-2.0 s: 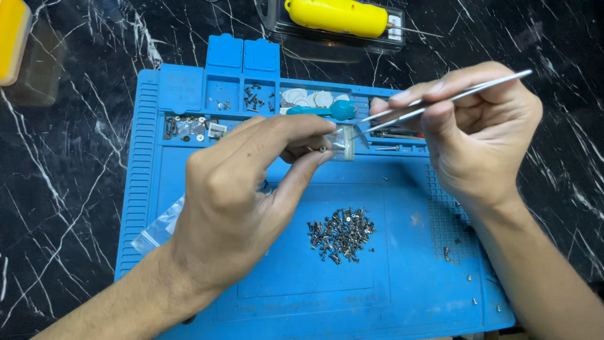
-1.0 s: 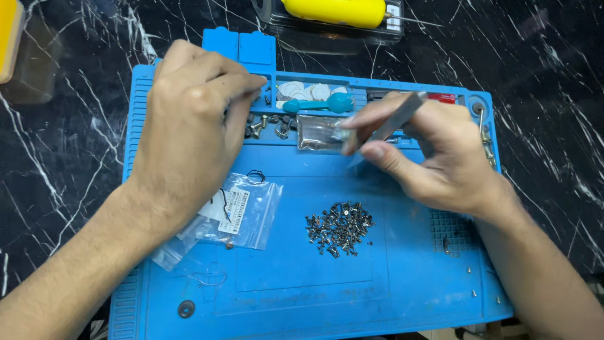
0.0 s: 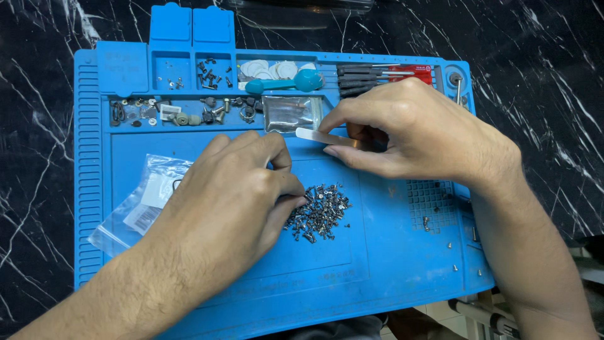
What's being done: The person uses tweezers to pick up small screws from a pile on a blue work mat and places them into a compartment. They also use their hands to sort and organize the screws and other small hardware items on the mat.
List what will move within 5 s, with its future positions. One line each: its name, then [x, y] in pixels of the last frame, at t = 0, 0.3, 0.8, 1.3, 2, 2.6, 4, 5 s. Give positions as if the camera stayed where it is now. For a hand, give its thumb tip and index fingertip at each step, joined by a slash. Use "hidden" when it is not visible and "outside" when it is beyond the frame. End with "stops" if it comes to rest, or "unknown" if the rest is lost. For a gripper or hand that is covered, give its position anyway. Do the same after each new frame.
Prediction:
curved metal tweezers: [343, 142] [342, 141] [319, 173] stops
small dark screw: hidden [307, 192] [277, 122] [261, 107] [205, 71] hidden hidden hidden
small silver screw: hidden hidden hidden hidden hidden [306, 186] [337, 162] [314, 150]
left hand: [300, 204]/[299, 200] [300, 192]/[304, 191] [263, 119]/[289, 120] [239, 99]/[281, 113] [197, 70]/[193, 70] [244, 99]/[238, 80] [325, 165]/[323, 132] [282, 136]/[299, 150]
right hand: [329, 151]/[320, 135] [328, 153]/[321, 136] [321, 178]/[320, 157] [314, 159]/[319, 150] [313, 170]/[311, 149] [312, 190]/[303, 186] [343, 159]/[339, 156] [324, 161]/[313, 149]

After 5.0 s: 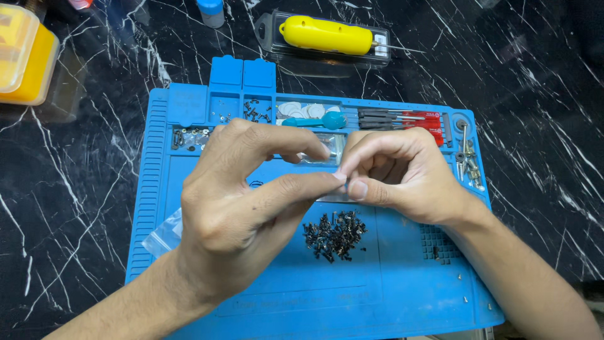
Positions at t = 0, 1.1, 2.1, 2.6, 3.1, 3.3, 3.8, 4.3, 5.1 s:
small silver screw: [345, 179] [196, 73] hidden hidden hidden hidden hidden hidden hidden
small dark screw: hidden hidden hidden [320, 215] [328, 184] [331, 176] [328, 177] [283, 126] hidden
left hand: [324, 167]/[337, 179] [190, 83]/[211, 45] [275, 132]/[285, 126] [279, 136]/[287, 134] [310, 165]/[323, 148] [330, 190]/[337, 150] [334, 180]/[333, 147] [284, 127]/[275, 117] [261, 117]/[263, 108]
right hand: [351, 190]/[341, 179] [299, 146]/[300, 149] [335, 215]/[327, 209] [328, 214]/[321, 211] [339, 176]/[334, 175] [341, 167]/[340, 163] [352, 162]/[360, 156] [342, 169]/[347, 159] [337, 220]/[331, 213]

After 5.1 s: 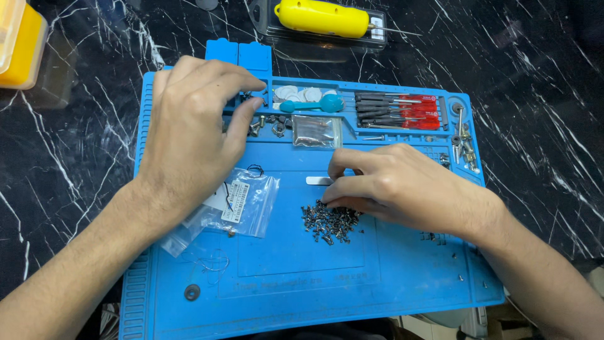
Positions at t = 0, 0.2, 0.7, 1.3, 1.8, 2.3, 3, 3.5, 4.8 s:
small dark screw: hidden hidden [320, 199] [372, 159] [328, 112] [250, 86] hidden hidden hidden
left hand: [258, 100]/[260, 91] [269, 106]/[271, 96] [233, 69]/[254, 64] [238, 74]/[260, 66] [230, 66]/[259, 62] [217, 85]/[243, 74] [214, 117]/[247, 95] [217, 120]/[242, 81] [209, 121]/[235, 80]
right hand: [335, 203]/[329, 196] [336, 198]/[330, 196] [337, 197]/[334, 196] [377, 151]/[371, 156] [336, 104]/[334, 115] [256, 85]/[259, 79] [294, 90]/[267, 85] [288, 89]/[259, 80] [288, 90]/[246, 89]

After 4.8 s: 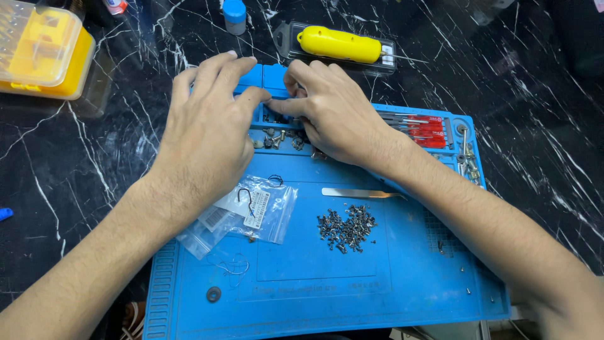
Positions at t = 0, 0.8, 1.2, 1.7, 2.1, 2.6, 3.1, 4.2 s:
left hand: [234, 133]/[260, 96] [237, 132]/[261, 95] [242, 136]/[267, 102] [247, 146]/[280, 104] [283, 144]/[311, 124] [279, 148]/[310, 127] [277, 149]/[310, 127] [274, 144]/[305, 123]
right hand: [307, 107]/[268, 105] [312, 113]/[277, 111] [313, 115]/[282, 111] [333, 118]/[301, 112] [352, 210]/[346, 204] [332, 215]/[330, 211] [331, 210]/[332, 209] [295, 219]/[295, 209]

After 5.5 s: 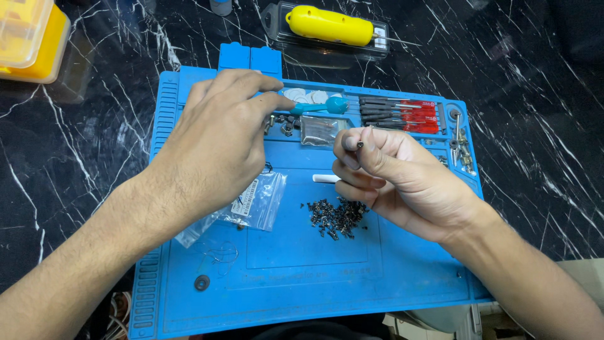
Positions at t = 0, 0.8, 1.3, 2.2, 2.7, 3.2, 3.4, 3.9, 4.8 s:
small dark screw: [360, 144] [316, 121] [264, 80] hidden hidden hidden hidden hidden hidden
small dark screw: hidden hidden hidden hidden hidden [334, 202] [329, 188] [358, 159] [262, 90]
left hand: [248, 124]/[287, 103] [207, 81]/[230, 58] [212, 88]/[238, 67] [236, 134]/[274, 93] [254, 138]/[290, 100] [204, 81]/[244, 47] [189, 67]/[233, 35] [210, 72]/[246, 43] [215, 119]/[254, 77]
right hand: [353, 144]/[358, 166] [318, 112]/[323, 141] [270, 76]/[264, 73] [348, 192]/[338, 184] [342, 201]/[337, 195] [339, 203]/[333, 198] [333, 192]/[329, 187] [362, 158]/[361, 178] [265, 90]/[267, 87]

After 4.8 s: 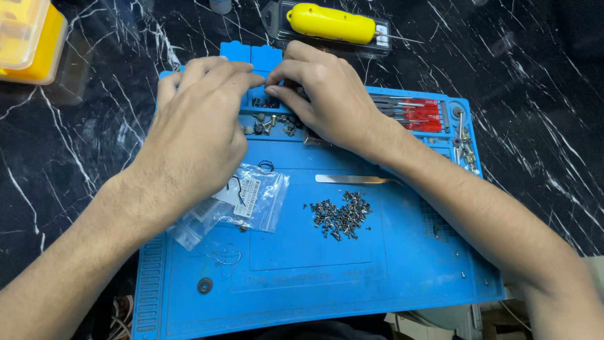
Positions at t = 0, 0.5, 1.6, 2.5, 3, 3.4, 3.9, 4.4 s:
small dark screw: hidden [338, 188] [277, 96] hidden hidden hidden hidden hidden
small dark screw: [305, 206] [305, 206] [305, 206] [310, 206] [343, 177] [345, 174] [318, 138] [310, 124]
left hand: [219, 118]/[258, 75] [220, 124]/[263, 78] [260, 115]/[266, 79] [305, 212]/[303, 208] [339, 178]/[344, 170] [337, 184]/[342, 161] [310, 149]/[314, 127] [302, 137]/[304, 114]
right hand: [269, 88]/[271, 85] [344, 191]/[336, 183] [282, 94]/[283, 91] [369, 131]/[372, 126] stops

